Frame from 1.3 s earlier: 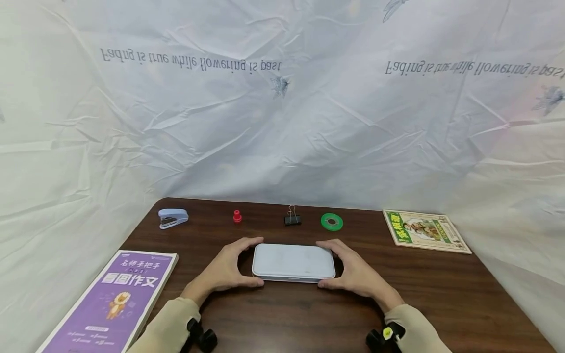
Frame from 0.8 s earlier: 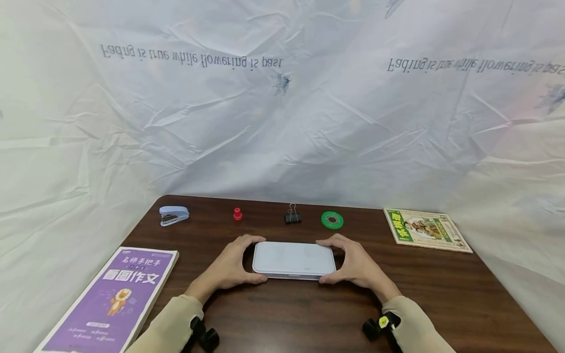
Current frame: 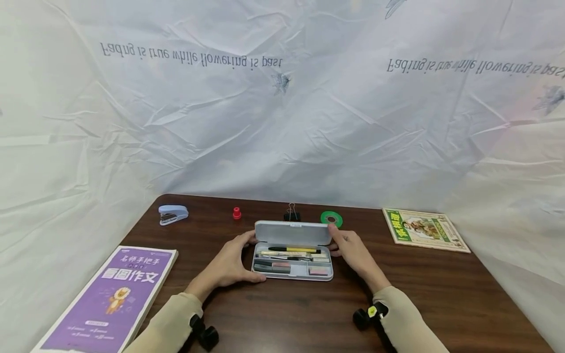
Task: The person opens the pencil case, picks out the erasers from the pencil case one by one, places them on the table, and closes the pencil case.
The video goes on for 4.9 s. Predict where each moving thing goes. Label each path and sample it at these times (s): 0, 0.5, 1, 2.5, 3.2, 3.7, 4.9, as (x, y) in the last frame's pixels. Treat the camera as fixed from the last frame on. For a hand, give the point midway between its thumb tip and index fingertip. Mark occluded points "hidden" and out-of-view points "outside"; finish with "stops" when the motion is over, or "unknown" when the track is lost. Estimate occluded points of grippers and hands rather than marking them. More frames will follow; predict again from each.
cream eraser: (319, 256) (319, 256) (319, 256) (320, 254) (376, 247) (379, 253) (379, 253)
right hand: (329, 234) (330, 235) (341, 227) (320, 253) (375, 250) (378, 257) (323, 248)

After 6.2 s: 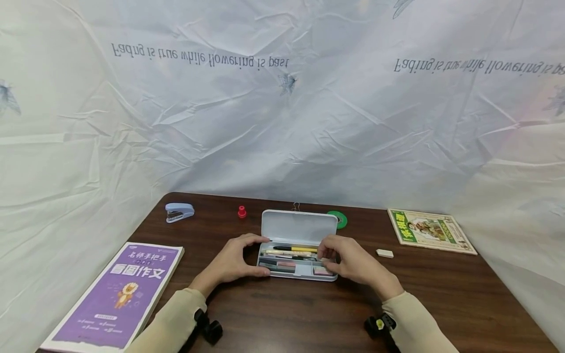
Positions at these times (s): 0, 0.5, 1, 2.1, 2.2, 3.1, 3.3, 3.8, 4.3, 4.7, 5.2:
off-white eraser: (324, 262) (324, 258) (362, 235) (387, 266) (386, 266) hidden hidden (390, 267) stops
right hand: (324, 263) (324, 259) (365, 239) (387, 268) (386, 265) (338, 238) (327, 249) (321, 271) stops

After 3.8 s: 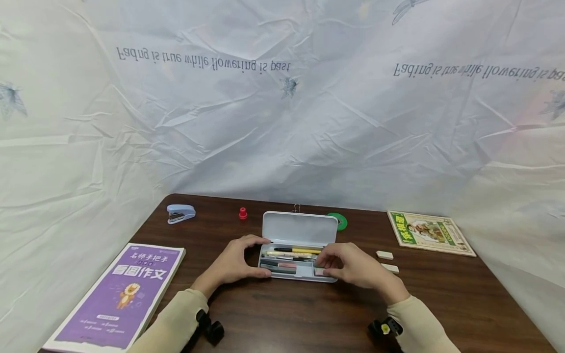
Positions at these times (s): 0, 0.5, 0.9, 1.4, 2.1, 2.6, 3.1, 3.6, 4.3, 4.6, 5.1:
pale green eraser: hidden hidden hidden hidden (324, 266) (326, 264) (341, 242) (361, 241) (359, 253) stops
right hand: (321, 272) (320, 275) (322, 275) (323, 276) (325, 270) (329, 269) (343, 246) (364, 245) (361, 256) (360, 255) (353, 231)

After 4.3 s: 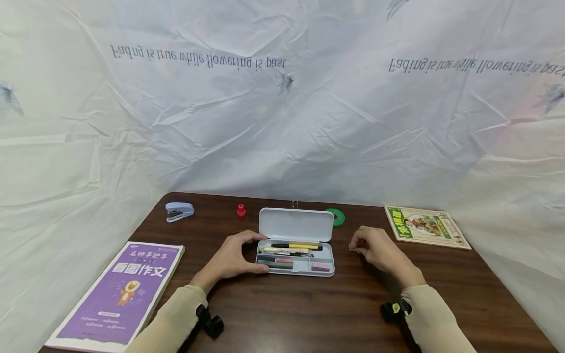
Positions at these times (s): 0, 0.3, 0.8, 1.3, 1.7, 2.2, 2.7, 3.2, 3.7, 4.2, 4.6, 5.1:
light pink eraser: (320, 267) (320, 267) (320, 267) (319, 266) (319, 266) (348, 241) (359, 252) (360, 260) stops
right hand: (358, 251) (357, 250) (350, 226) (319, 265) (317, 269) (350, 245) (361, 256) (359, 264) (334, 233) (293, 227) (282, 259) (280, 268)

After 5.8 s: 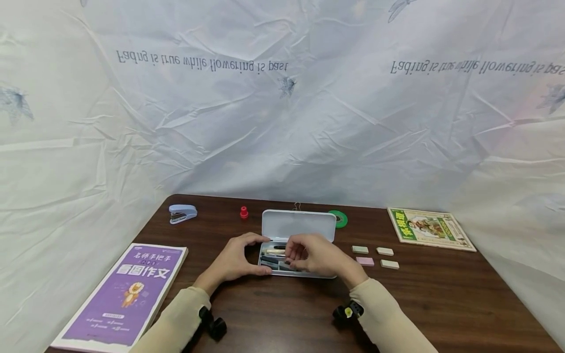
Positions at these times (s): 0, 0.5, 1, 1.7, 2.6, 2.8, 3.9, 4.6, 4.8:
reddish pink eraser: (290, 261) (323, 234) (384, 239) (393, 278) stops
dark gray eraser: (287, 268) (287, 268) (287, 268) (287, 268) (287, 268) (287, 268) (287, 265) (292, 256) (305, 246)
right hand: (290, 265) (327, 238) (387, 245) (395, 284) (375, 250) (359, 240) (287, 262) (293, 259) (305, 249)

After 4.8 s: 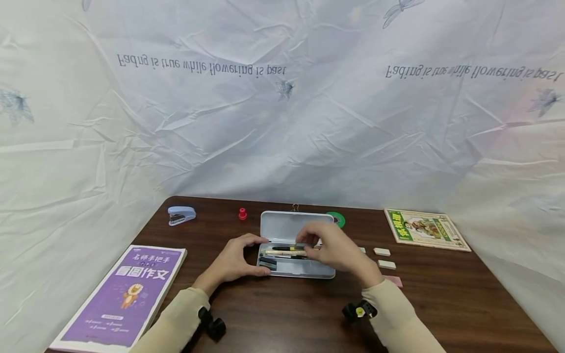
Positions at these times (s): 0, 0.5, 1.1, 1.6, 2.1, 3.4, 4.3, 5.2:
dark gray eraser: (303, 246) (337, 230) (376, 244) (391, 272) (395, 289) (401, 299) stops
right hand: (303, 249) (340, 234) (380, 249) (398, 276) (399, 295) (372, 262) (297, 232) (262, 260)

